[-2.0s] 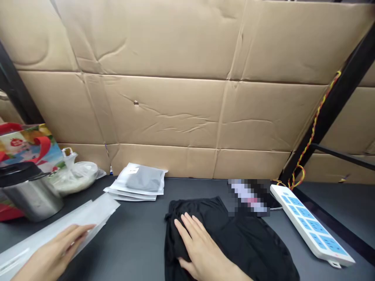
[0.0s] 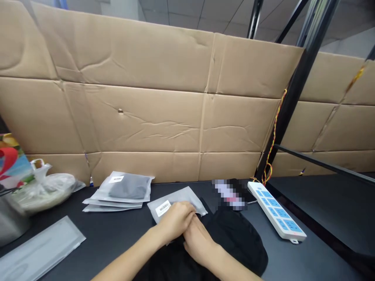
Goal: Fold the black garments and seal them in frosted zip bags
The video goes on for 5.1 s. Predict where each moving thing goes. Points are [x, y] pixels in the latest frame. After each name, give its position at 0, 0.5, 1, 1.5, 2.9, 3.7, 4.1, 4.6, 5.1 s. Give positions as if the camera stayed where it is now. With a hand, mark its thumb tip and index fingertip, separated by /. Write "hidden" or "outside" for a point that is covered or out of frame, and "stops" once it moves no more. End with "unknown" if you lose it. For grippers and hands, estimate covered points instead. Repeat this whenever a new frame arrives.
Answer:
frosted zip bag: [175, 205] [176, 204] [176, 207] [176, 202] [173, 207] [172, 207] [174, 208] [180, 195] [172, 194]
black garment: [184, 226] [181, 207] [181, 208] [179, 202] [177, 204] [176, 203] [176, 207] [183, 195] [173, 194]
black garment: [229, 242] [229, 242] [229, 242] [229, 242] [229, 242] [229, 242] [229, 242] [229, 242] [182, 260]
left hand: [192, 212]/[196, 219] [185, 213]/[189, 211] [180, 233]/[183, 217] [175, 215]/[180, 219] [196, 216]/[195, 213] [190, 220]/[191, 222] [149, 235]/[156, 234] [164, 203]/[180, 192] [158, 206]/[163, 202]
right hand: [183, 231]/[177, 214] [183, 241]/[180, 217] [195, 226]/[189, 212] [196, 212]/[194, 213] [200, 213]/[198, 213] [199, 215]/[199, 218] [202, 214]/[202, 217] [200, 226]/[199, 216] [178, 241]/[178, 227]

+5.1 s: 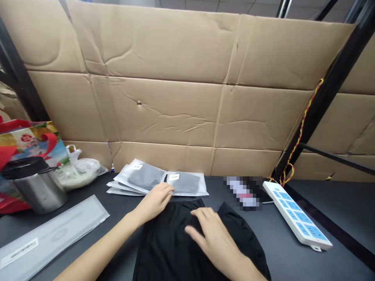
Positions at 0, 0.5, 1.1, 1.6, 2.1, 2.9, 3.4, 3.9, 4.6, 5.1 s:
frosted zip bag: [52, 234] [52, 234] [52, 234] [52, 234] [52, 234] [52, 234] [52, 234] [52, 234] [52, 234] [69, 236]
black garment: [196, 244] [193, 243] [197, 249] [197, 246] [188, 240] [205, 222] [192, 226] [192, 227] [199, 226] [200, 228]
left hand: [172, 193]/[176, 190] [154, 200]/[154, 203] [155, 223]/[170, 215] outside/[152, 280] unknown
right hand: [191, 227]/[191, 214] [206, 200]/[205, 200] [224, 202]/[223, 200] [249, 274]/[236, 245] [236, 228]/[238, 241] [249, 207]/[253, 210] [198, 216]/[195, 220] [215, 213]/[219, 210] [195, 237]/[192, 219] [198, 268]/[189, 216]

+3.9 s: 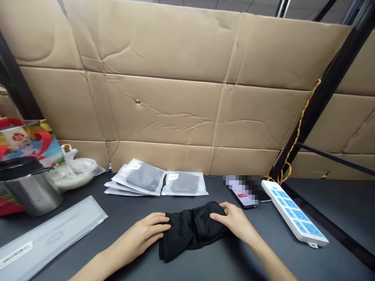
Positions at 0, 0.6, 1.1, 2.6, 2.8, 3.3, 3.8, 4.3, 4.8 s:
frosted zip bag: [51, 235] [51, 235] [64, 241] [172, 219] [172, 219] [169, 219] [172, 219] stops
black garment: [192, 228] [199, 227] [201, 229] [194, 242] [194, 247] [186, 244] [180, 240] [181, 220] [182, 217]
left hand: [162, 236]/[175, 229] [177, 233]/[189, 218] [86, 259]/[102, 237] [179, 228]/[175, 236] [178, 226]/[178, 233] [179, 225]/[187, 219] [180, 223]/[188, 221] [181, 242]/[186, 209] [168, 236]/[184, 211]
right hand: [215, 213]/[219, 210] [195, 238]/[192, 219] [199, 270]/[189, 217] [210, 253]/[182, 239] [220, 270]/[182, 250] [201, 252]/[177, 227] [183, 240]/[168, 222] [176, 239]/[168, 209] [197, 225]/[190, 214]

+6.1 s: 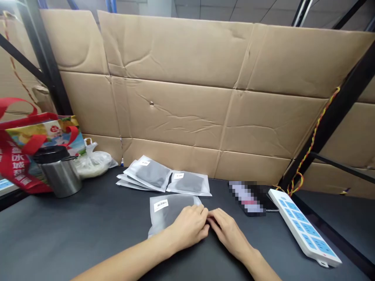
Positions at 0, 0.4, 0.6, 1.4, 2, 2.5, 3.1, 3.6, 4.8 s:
frosted zip bag: [189, 183] [189, 183] [189, 183] [189, 183] [189, 183] [189, 183] [185, 192] [188, 192] hidden
frosted zip bag: [176, 212] [184, 209] [182, 212] [190, 180] [189, 180] [188, 179] [187, 179] [189, 179] [192, 180]
black garment: [178, 211] [185, 210] [183, 212] [192, 181] [189, 179] [189, 180] [188, 180] [190, 179] [193, 180]
left hand: [205, 222]/[203, 220] [169, 230]/[170, 236] [155, 231]/[160, 229] [185, 185]/[196, 178] [179, 182]/[183, 171] [152, 167]/[151, 162] [148, 169]/[147, 162] unknown
right hand: [211, 219]/[208, 224] [216, 221]/[211, 224] [215, 222]/[210, 225] [214, 225]/[207, 219] [213, 223]/[207, 218] [214, 223]/[207, 218] [203, 194]/[200, 185] [207, 194]/[202, 187] unknown

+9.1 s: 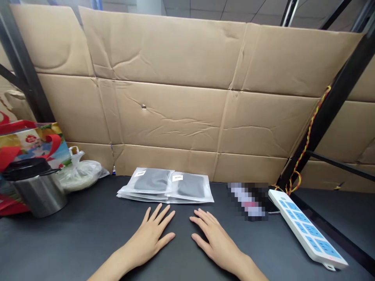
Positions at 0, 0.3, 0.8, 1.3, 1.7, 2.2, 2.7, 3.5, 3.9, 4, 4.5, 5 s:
frosted zip bag: [191, 187] [191, 187] [191, 187] [191, 187] [191, 188] [200, 221] [189, 218] [193, 218] [194, 223] [194, 222] [178, 232] [72, 242]
black garment: [192, 187] [192, 187] [192, 187] [192, 187] [192, 188] [201, 219] [191, 216] [194, 216] [198, 217] [199, 216] [205, 263] [194, 244]

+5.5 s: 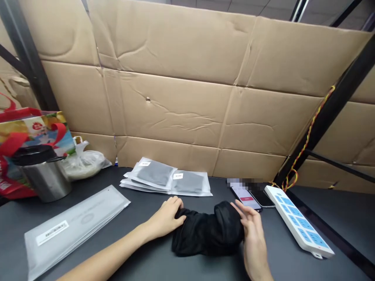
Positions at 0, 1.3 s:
black garment: [208, 232] [188, 221]
left hand: [184, 215]/[183, 213] [147, 204]/[146, 205]
right hand: [245, 216]/[239, 205] [221, 208]/[220, 209]

